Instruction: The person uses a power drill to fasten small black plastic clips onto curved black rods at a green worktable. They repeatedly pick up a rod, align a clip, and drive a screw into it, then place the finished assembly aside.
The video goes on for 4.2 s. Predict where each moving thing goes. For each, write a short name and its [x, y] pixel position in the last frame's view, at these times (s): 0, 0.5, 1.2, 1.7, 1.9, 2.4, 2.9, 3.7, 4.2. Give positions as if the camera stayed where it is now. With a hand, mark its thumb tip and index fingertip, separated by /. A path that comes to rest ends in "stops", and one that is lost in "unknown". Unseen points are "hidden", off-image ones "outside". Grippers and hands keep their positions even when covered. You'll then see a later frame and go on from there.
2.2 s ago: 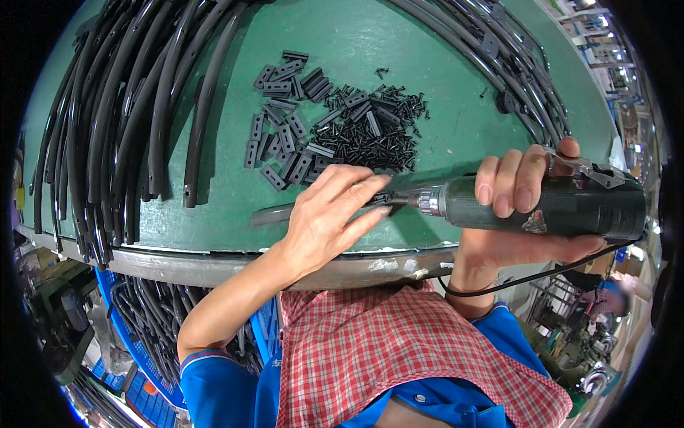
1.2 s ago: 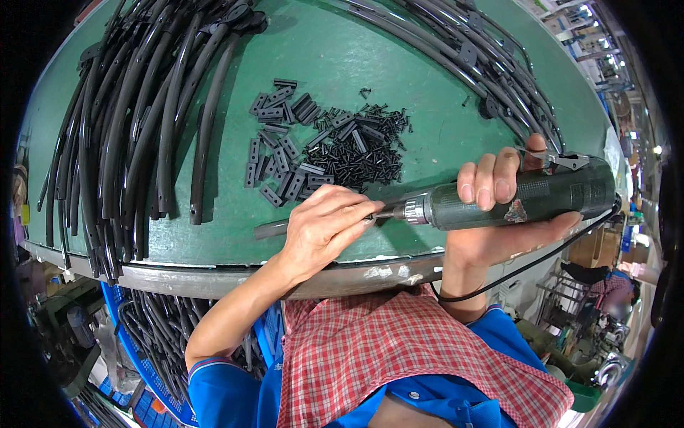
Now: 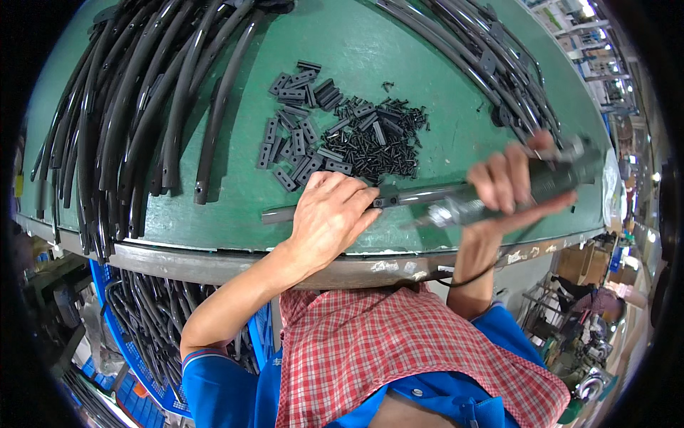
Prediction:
green corded power drill: [518, 190] [530, 255] [582, 312] [563, 319] [561, 306] [522, 128] [534, 180] [528, 185] [483, 195]
curved black rod: [444, 193] [249, 31] hidden hidden hidden hidden hidden hidden hidden
curved black rod: hidden [486, 55] [488, 71] [509, 141] [472, 185] [479, 196] [451, 192] [443, 191] [442, 190]
left hand: [373, 213]/[374, 192] [213, 101]/[212, 87] [380, 9]/outside [382, 133]/[392, 110] [368, 222]/[371, 197] [397, 211]/[397, 187] [402, 186]/[407, 164] [393, 203]/[406, 187] [379, 142]/[389, 127]
right hand: [574, 204]/[546, 137] [557, 266]/[540, 225] [615, 360]/[632, 352] [604, 347]/[618, 351] [598, 337]/[615, 318] [539, 140]/[503, 87] [582, 207]/[554, 136] [574, 208]/[540, 141] [524, 189]/[492, 159]

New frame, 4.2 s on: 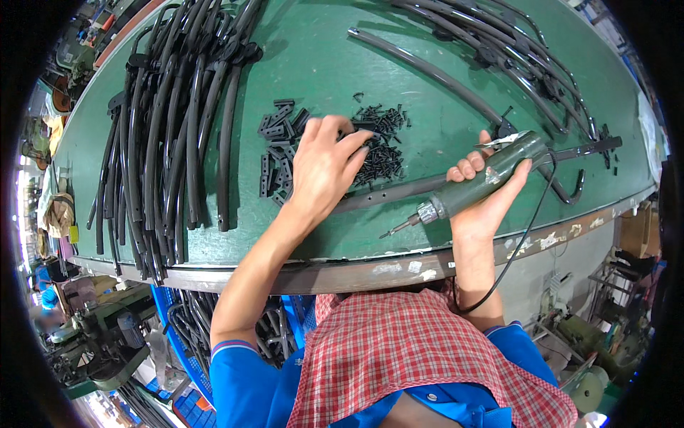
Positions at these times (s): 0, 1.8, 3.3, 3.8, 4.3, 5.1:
green corded power drill: [483, 180] [516, 189] [485, 171] [488, 173] [396, 216] [534, 220]
curved black rod: [436, 184] [435, 183] [427, 186] [432, 184] [397, 200] [443, 138]
small black plastic clip: [346, 135] [379, 200] hidden [377, 201] [375, 201] [350, 185]
left hand: [360, 151]/[365, 135] [374, 211]/[371, 195] [375, 211]/[376, 197] [375, 213]/[374, 188] [373, 215]/[370, 195] [328, 204]/[330, 172]
right hand: [529, 162]/[484, 137] [583, 233]/[508, 103] [582, 214]/[488, 79] [583, 223]/[484, 75] [430, 189]/[356, 141] [566, 227]/[528, 175]

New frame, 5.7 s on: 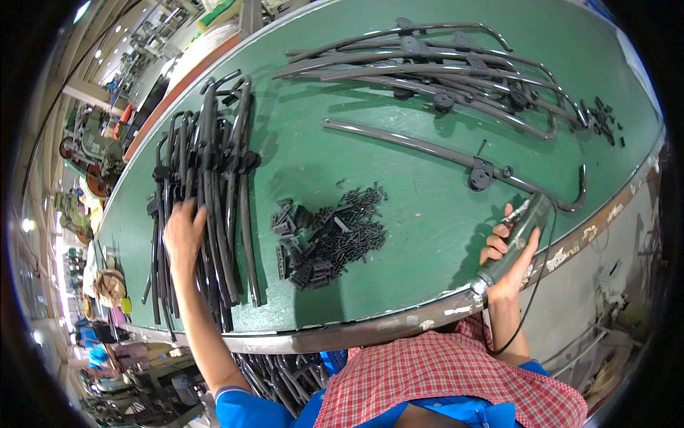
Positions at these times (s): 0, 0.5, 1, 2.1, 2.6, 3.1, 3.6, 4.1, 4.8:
green corded power drill: [516, 241] [517, 244] [500, 213] [423, 224] [422, 231] [446, 226] [444, 233] [443, 235] [449, 228]
curved black rod: [460, 158] [464, 201] [430, 234] [409, 248] [401, 248] [403, 252] [401, 251] [401, 251] [414, 244]
small black plastic clip: hidden hidden hidden hidden hidden hidden hidden [300, 219] [367, 272]
left hand: [208, 206]/[201, 201] [374, 219]/[368, 209] [364, 280]/[358, 265] [358, 271]/[349, 250] [362, 275]/[356, 266] [370, 284]/[364, 265] [300, 233]/[297, 224] [302, 224]/[296, 216] [364, 282]/[356, 273]
right hand: [534, 226]/[507, 207] [543, 236]/[513, 218] [554, 212]/[490, 150] [483, 245]/[407, 153] [482, 239]/[400, 167] [500, 221]/[428, 173] [476, 201]/[430, 194] [472, 202]/[428, 197] [492, 203]/[427, 185]

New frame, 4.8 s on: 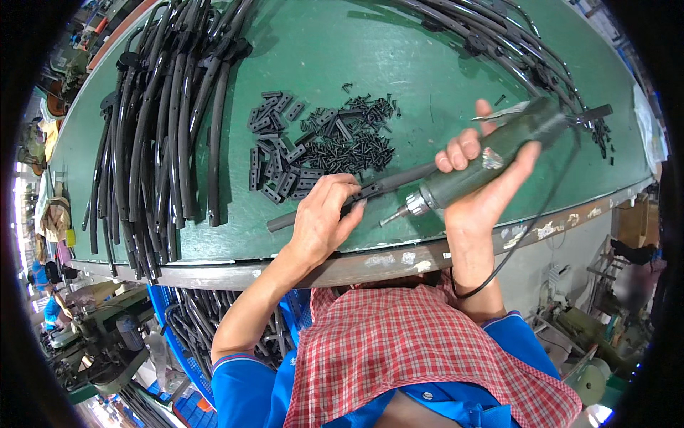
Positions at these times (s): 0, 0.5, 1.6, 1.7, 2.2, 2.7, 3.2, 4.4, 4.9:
green corded power drill: [489, 157] [464, 186] [489, 145] [483, 143] [506, 143] [485, 151] [485, 158] [402, 184] [522, 180]
curved black rod: [430, 170] [405, 176] [407, 170] [409, 169] [418, 167] [414, 170] [423, 169] [394, 187] [447, 164]
left hand: [359, 205]/[355, 190] [366, 206]/[361, 190] [363, 202]/[362, 182] [362, 201]/[360, 186] [363, 248]/[362, 224] [364, 215]/[360, 201] [363, 217]/[360, 205] [366, 205]/[359, 190] [366, 208]/[366, 182]
right hand: [540, 146]/[476, 105] [467, 247]/[424, 87] [578, 173]/[485, 55] [569, 169]/[478, 58] [584, 163]/[504, 60] [570, 164]/[480, 69] [574, 182]/[474, 65] [455, 214]/[365, 85] [574, 184]/[517, 121]

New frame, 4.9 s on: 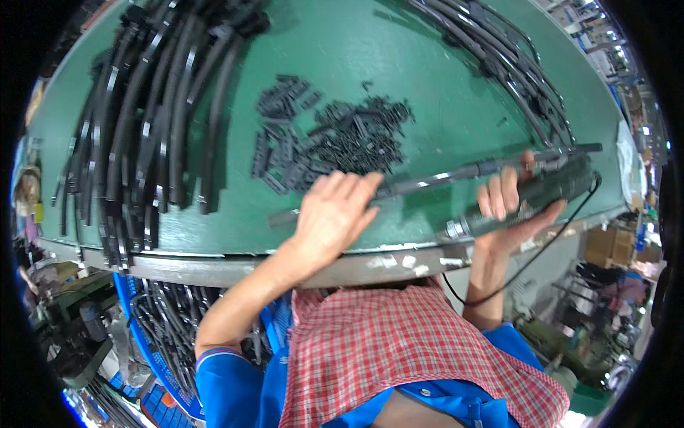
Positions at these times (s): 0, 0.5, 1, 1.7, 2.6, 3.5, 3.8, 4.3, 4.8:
green corded power drill: [524, 199] [504, 213] [494, 210] [494, 201] [499, 135] [496, 165] [490, 166] [473, 178] [471, 178]
curved black rod: [454, 175] [208, 23] hidden hidden hidden hidden hidden hidden hidden
curved black rod: hidden hidden hidden [512, 67] [437, 195] [396, 205] [390, 206] [419, 198] [419, 198]
left hand: [370, 210]/[376, 183] [186, 89]/[175, 79] outside [448, 37]/[454, 23] [362, 218]/[363, 196] [357, 213]/[363, 196] [358, 215]/[363, 200] [328, 165]/[329, 153] [365, 133]/[353, 120]
right hand: [567, 208]/[526, 148] [529, 207]/[503, 183] [512, 208]/[490, 185] [514, 199]/[489, 179] [536, 153]/[483, 86] [561, 187]/[495, 97] [553, 176]/[485, 99] [514, 165]/[474, 137] [510, 165]/[470, 140]

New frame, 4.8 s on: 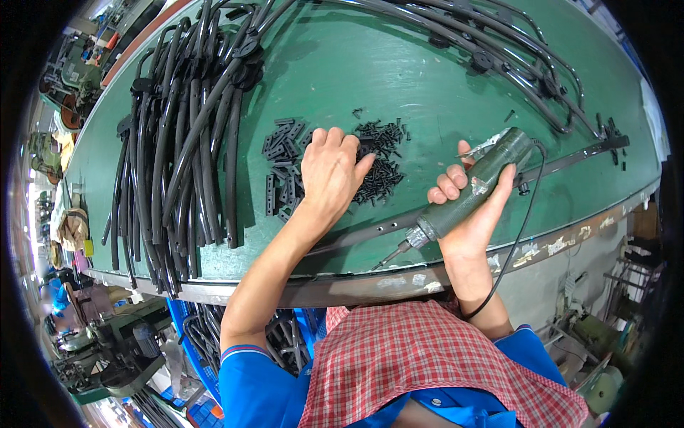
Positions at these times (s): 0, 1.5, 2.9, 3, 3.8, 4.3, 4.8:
green corded power drill: [470, 189] [454, 239] [498, 167] [497, 168] [487, 241] [421, 268] [523, 217]
curved black rod: [427, 214] [410, 211] [553, 198] [553, 198] [423, 213] [396, 219] [461, 201]
small black plastic clip: hidden [397, 227] hidden hidden [384, 228] [388, 227] [381, 226]
left hand: [365, 159]/[351, 149] [394, 236]/[389, 223] [338, 201]/[340, 196] [338, 201]/[340, 197] [381, 238]/[381, 217] [384, 242]/[382, 220] [374, 234]/[377, 210]
right hand: [513, 167]/[464, 149] [508, 243]/[395, 150] [509, 184]/[463, 113] [509, 184]/[463, 113] [548, 312]/[489, 140] [443, 258]/[370, 154] [567, 204]/[525, 168]

